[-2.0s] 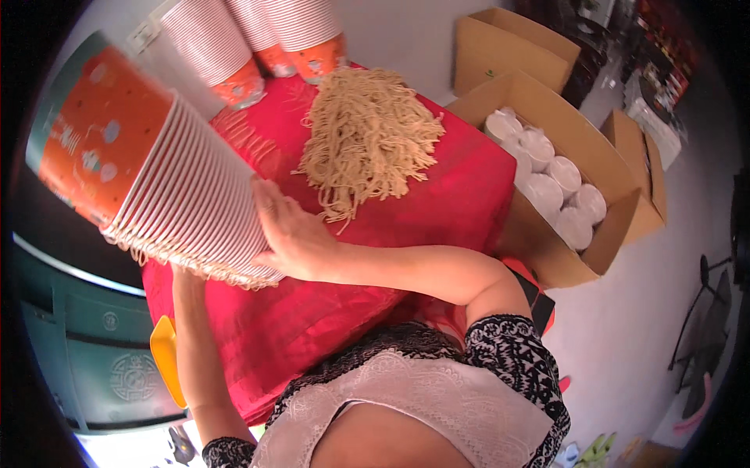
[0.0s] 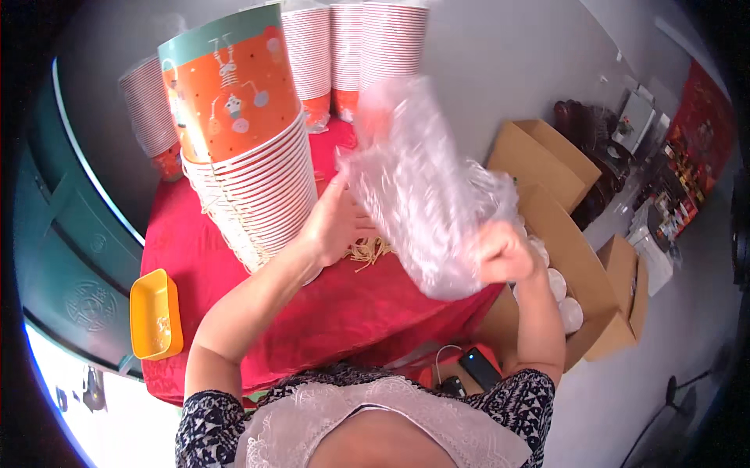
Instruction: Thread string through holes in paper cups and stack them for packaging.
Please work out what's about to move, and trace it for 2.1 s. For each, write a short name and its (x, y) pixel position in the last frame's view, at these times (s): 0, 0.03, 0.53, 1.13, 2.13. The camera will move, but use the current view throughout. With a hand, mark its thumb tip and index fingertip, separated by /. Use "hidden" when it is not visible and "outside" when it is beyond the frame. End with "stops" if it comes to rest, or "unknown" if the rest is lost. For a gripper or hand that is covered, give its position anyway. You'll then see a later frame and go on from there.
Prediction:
clear plastic bag: (424, 193) (417, 205) (447, 197) (413, 253) (318, 70)
left hand: (346, 166)/(377, 181) (349, 166)/(380, 176) (370, 215)/(381, 192) (370, 221)/(356, 220) (172, 31)/(180, 13)
right hand: (481, 268)/(498, 266) (469, 284)/(491, 278) (488, 214)/(486, 192) (458, 230)/(462, 206) (301, 21)/(297, 14)

